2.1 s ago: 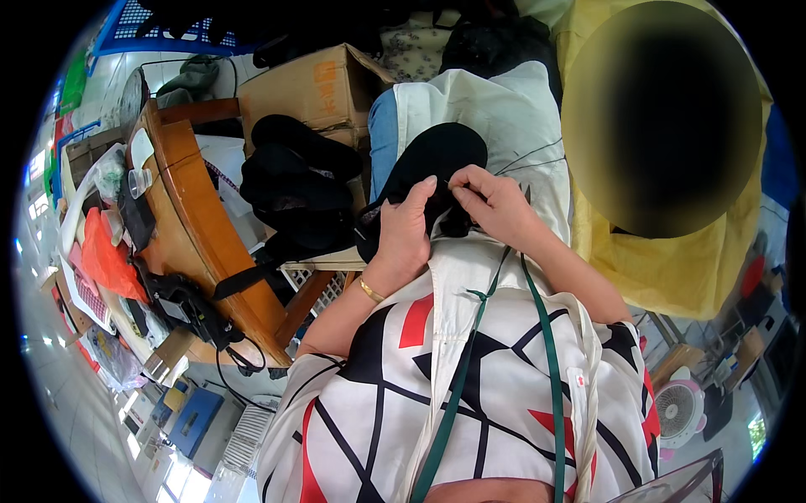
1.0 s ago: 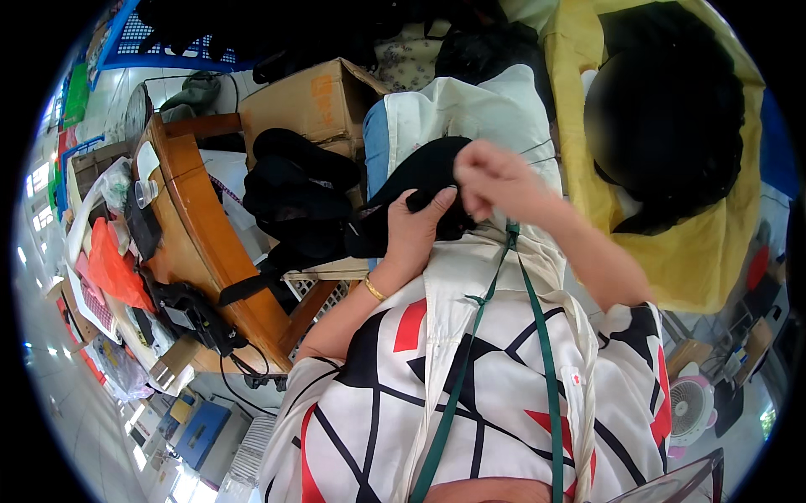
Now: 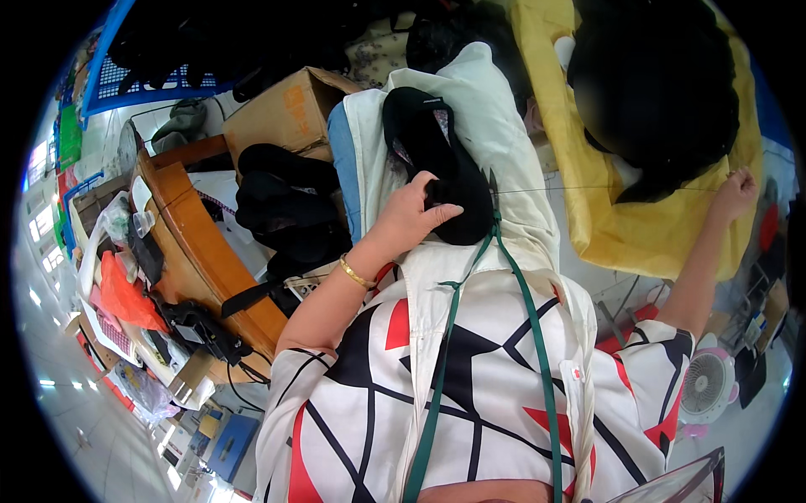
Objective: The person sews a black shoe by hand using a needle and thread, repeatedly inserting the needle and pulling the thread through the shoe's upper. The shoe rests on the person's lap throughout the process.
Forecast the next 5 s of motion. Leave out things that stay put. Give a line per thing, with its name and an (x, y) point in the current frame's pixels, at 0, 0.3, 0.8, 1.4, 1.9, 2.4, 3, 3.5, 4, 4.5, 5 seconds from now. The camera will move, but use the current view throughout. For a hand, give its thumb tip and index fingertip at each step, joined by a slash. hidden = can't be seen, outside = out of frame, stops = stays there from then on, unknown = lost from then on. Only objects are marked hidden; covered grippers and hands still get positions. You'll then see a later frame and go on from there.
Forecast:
black cloth shoe: (437, 161) (437, 161) (432, 159) (431, 158) (435, 157) (436, 156) (432, 155) (428, 156) (424, 165) stops
sewing needle with black thread: (734, 174) (637, 126) (449, 199) (449, 199) (464, 204) (466, 207) (452, 199) (441, 188) (427, 201) (556, 142) (761, 160)
left hand: (455, 210)/(441, 194) (439, 198)/(438, 195) (431, 193)/(435, 193) (431, 194)/(437, 190) (452, 204)/(453, 197) (454, 207)/(456, 202) (456, 206)/(457, 200) (436, 207)/(436, 198) (429, 214)/(432, 204) (425, 233)/(425, 219) (425, 228)/(426, 219)
right hand: (742, 166)/(740, 168) (644, 127)/(640, 118) (467, 207)/(461, 199) (467, 207)/(461, 202) (469, 210)/(474, 214) (468, 210)/(469, 212) (449, 196)/(457, 190) (453, 188)/(444, 179) (435, 206)/(432, 202) (580, 95)/(578, 117) (768, 151)/(763, 144)

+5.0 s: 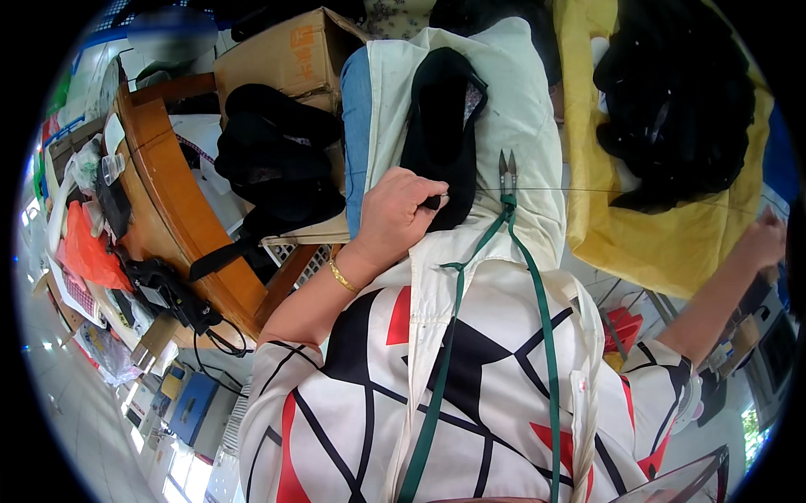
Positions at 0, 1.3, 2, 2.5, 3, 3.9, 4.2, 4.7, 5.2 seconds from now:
sewing needle with black thread: (767, 211) (444, 183) (421, 178) (547, 82) (613, 68) (443, 190) stops
left hand: (436, 201)/(441, 191) (420, 209)/(434, 198) (426, 211)/(437, 197) (427, 201)/(430, 190) (431, 198)/(431, 185) (422, 198)/(421, 189) (426, 197)/(419, 189) stops
right hand: (777, 206)/(773, 198) (460, 183)/(455, 178) (435, 173)/(435, 167) (581, 31)/(579, 47) (641, 45)/(634, 33) (461, 200)/(454, 192) (452, 202)/(454, 192) stops

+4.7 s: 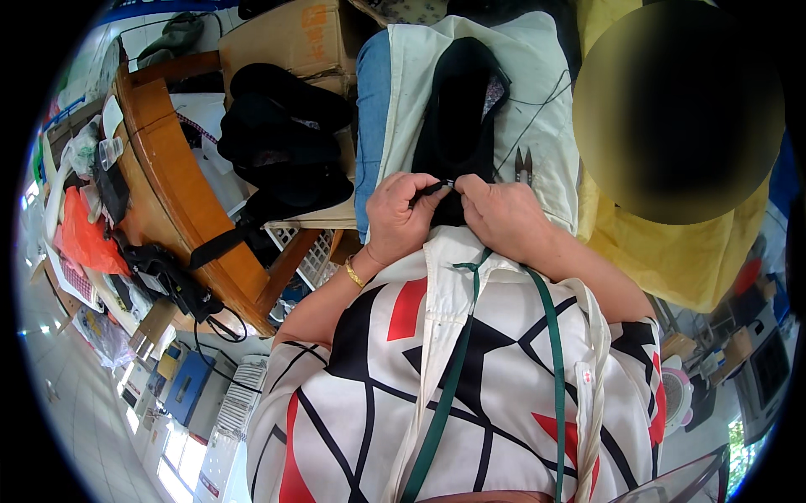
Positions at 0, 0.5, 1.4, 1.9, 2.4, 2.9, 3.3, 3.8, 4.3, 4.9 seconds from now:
black cloth shoe: (460, 128) (460, 128) (457, 121) (456, 131) (461, 132) (455, 125) (453, 130) (448, 122) (408, 139) (410, 137)
sewing needle with black thread: (455, 185) (455, 184) (441, 171) (484, 114) (463, 136) (449, 153) (452, 115) (537, 111) (625, 117) (401, 87)
left hand: (442, 191)/(433, 185) (444, 192)/(435, 186) (438, 203)/(445, 185) (445, 198)/(448, 180) (440, 199)/(445, 182) (439, 191)/(443, 179) (441, 184)/(433, 174) (429, 186)/(398, 175) (374, 70)/(371, 57) (393, 124)/(377, 115)
right hand: (466, 200)/(467, 188) (463, 196)/(465, 186) (451, 169)/(456, 165) (502, 77)/(497, 108) (665, 64)/(653, 48) (476, 176)/(473, 169) (470, 144)/(468, 137) (551, 133)/(551, 130) (626, 129)/(631, 133) (413, 110)/(406, 86)

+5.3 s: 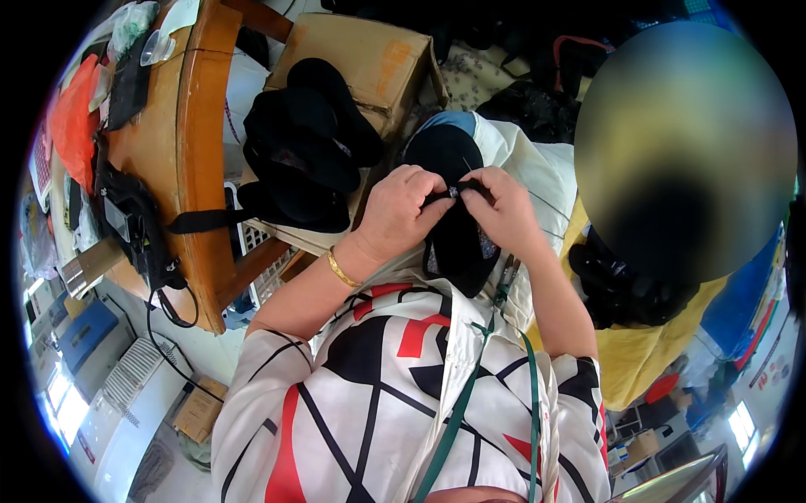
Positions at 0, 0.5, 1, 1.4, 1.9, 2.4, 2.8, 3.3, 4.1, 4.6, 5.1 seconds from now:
black cloth shoe: (451, 211) (457, 212) (452, 211) (456, 213) (453, 215) (439, 215) (439, 216) (435, 214) (436, 216) (437, 214) (444, 226)
sewing needle with black thread: (467, 167) (494, 186) (472, 200) (502, 212) (559, 248) (442, 182) (442, 184) (439, 182) (441, 184) (436, 165) (427, 156)
left hand: (445, 199)/(437, 189) (445, 186)/(443, 169) (439, 187)/(432, 174) (450, 187)/(431, 174) (455, 169)/(423, 161) (432, 169)/(424, 172) (432, 170)/(424, 175) (429, 168)/(419, 176) (426, 168)/(424, 174) (432, 173)/(429, 175) (427, 175)/(429, 172)
right hand: (463, 195)/(466, 183) (493, 190)/(507, 196) (511, 187)/(504, 208) (519, 218)/(513, 224) (565, 253)/(564, 244) (457, 199)/(457, 192) (457, 199)/(455, 193) (448, 201)/(454, 196) (449, 198)/(454, 192) (449, 181)/(455, 170) (431, 149)/(438, 150)

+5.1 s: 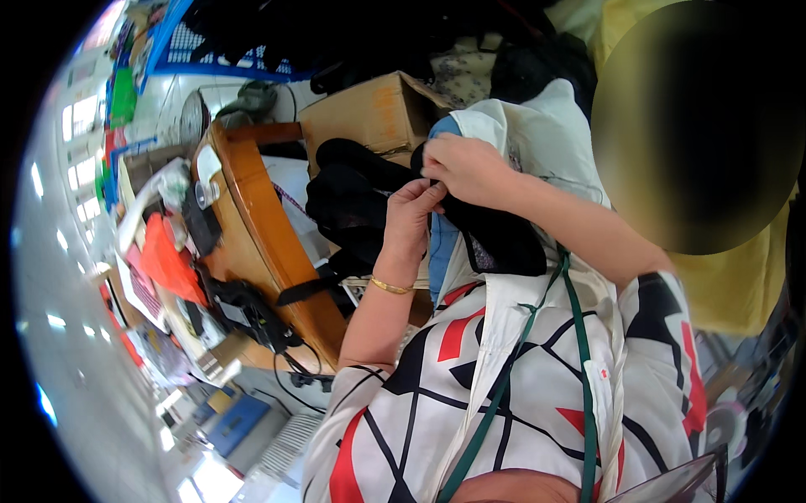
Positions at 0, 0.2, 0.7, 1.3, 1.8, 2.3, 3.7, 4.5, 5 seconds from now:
black cloth shoe: (481, 219) (485, 216) (484, 205) (482, 210) (479, 205) (495, 242) (518, 240) stops
sewing needle with black thread: (427, 171) (423, 124) (448, 115) (476, 106) (473, 136) (515, 221) (526, 206) (577, 200) (707, 233)
left hand: (442, 185)/(444, 181) (443, 180)/(442, 182) (445, 180)/(441, 186) (459, 198)/(439, 175) (452, 180)/(447, 157) (502, 206)/(518, 190) (518, 219)/(514, 223) (505, 218)/(504, 219) (502, 212)/(501, 217)
right hand: (426, 164)/(434, 161) (428, 132)/(435, 142) (752, 129)/(752, 137) (477, 133)/(481, 130) (486, 125)/(479, 142) (529, 220)/(531, 241) (541, 213)/(540, 209) (598, 181)/(596, 186) (722, 230)/(717, 230)

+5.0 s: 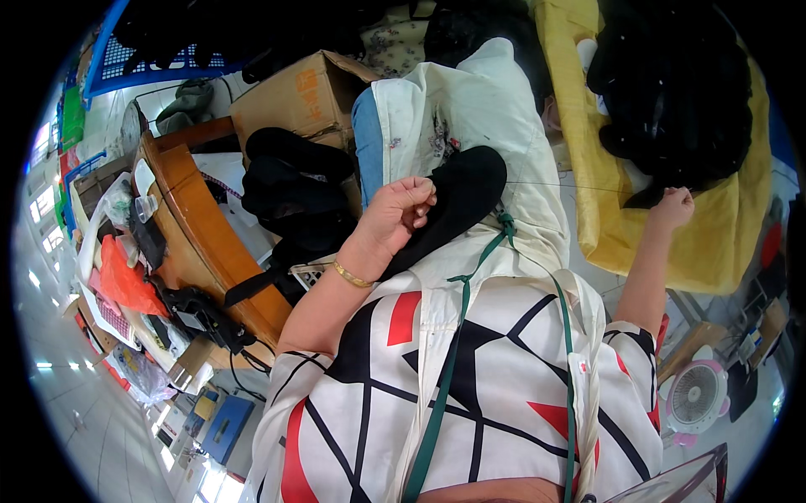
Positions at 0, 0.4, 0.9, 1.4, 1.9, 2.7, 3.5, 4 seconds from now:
sewing needle with black thread: (667, 190) (668, 186) (711, 209) (500, 203) (464, 187) (669, 159) (765, 178) hidden
left hand: (429, 185)/(428, 190) (453, 185)/(429, 189) (456, 183)/(442, 163) (462, 189)/(446, 196) (453, 202)/(451, 207) (454, 196)/(450, 195) (452, 189)/(445, 189) (455, 184)/(449, 182)
right hand: (684, 187)/(679, 187) (686, 179)/(683, 181) (703, 202)/(704, 198) (502, 214)/(509, 203) (485, 197)/(482, 187) (691, 160)/(689, 165) unknown

